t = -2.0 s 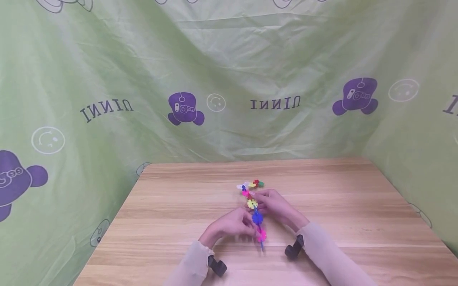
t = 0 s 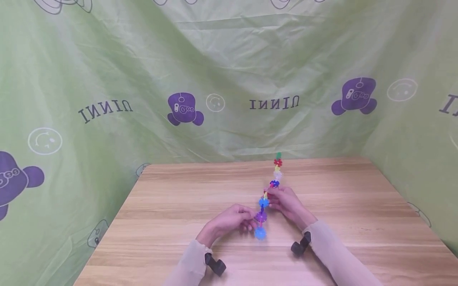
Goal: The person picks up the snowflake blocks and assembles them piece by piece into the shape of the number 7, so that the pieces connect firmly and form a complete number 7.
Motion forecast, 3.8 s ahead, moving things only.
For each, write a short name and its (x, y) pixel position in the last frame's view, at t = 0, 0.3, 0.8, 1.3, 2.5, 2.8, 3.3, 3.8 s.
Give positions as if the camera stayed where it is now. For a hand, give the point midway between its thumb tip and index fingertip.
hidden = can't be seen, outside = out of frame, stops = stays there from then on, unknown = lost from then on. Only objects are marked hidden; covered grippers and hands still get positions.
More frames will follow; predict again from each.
multicolored snowflake block assembly shaped like a 7: (266, 196) (262, 198) (260, 202) (259, 206) stops
left hand: (257, 220) (255, 218) (236, 191) (234, 173) (233, 189) stops
right hand: (265, 192) (263, 195) (261, 198) (260, 203) (263, 208) stops

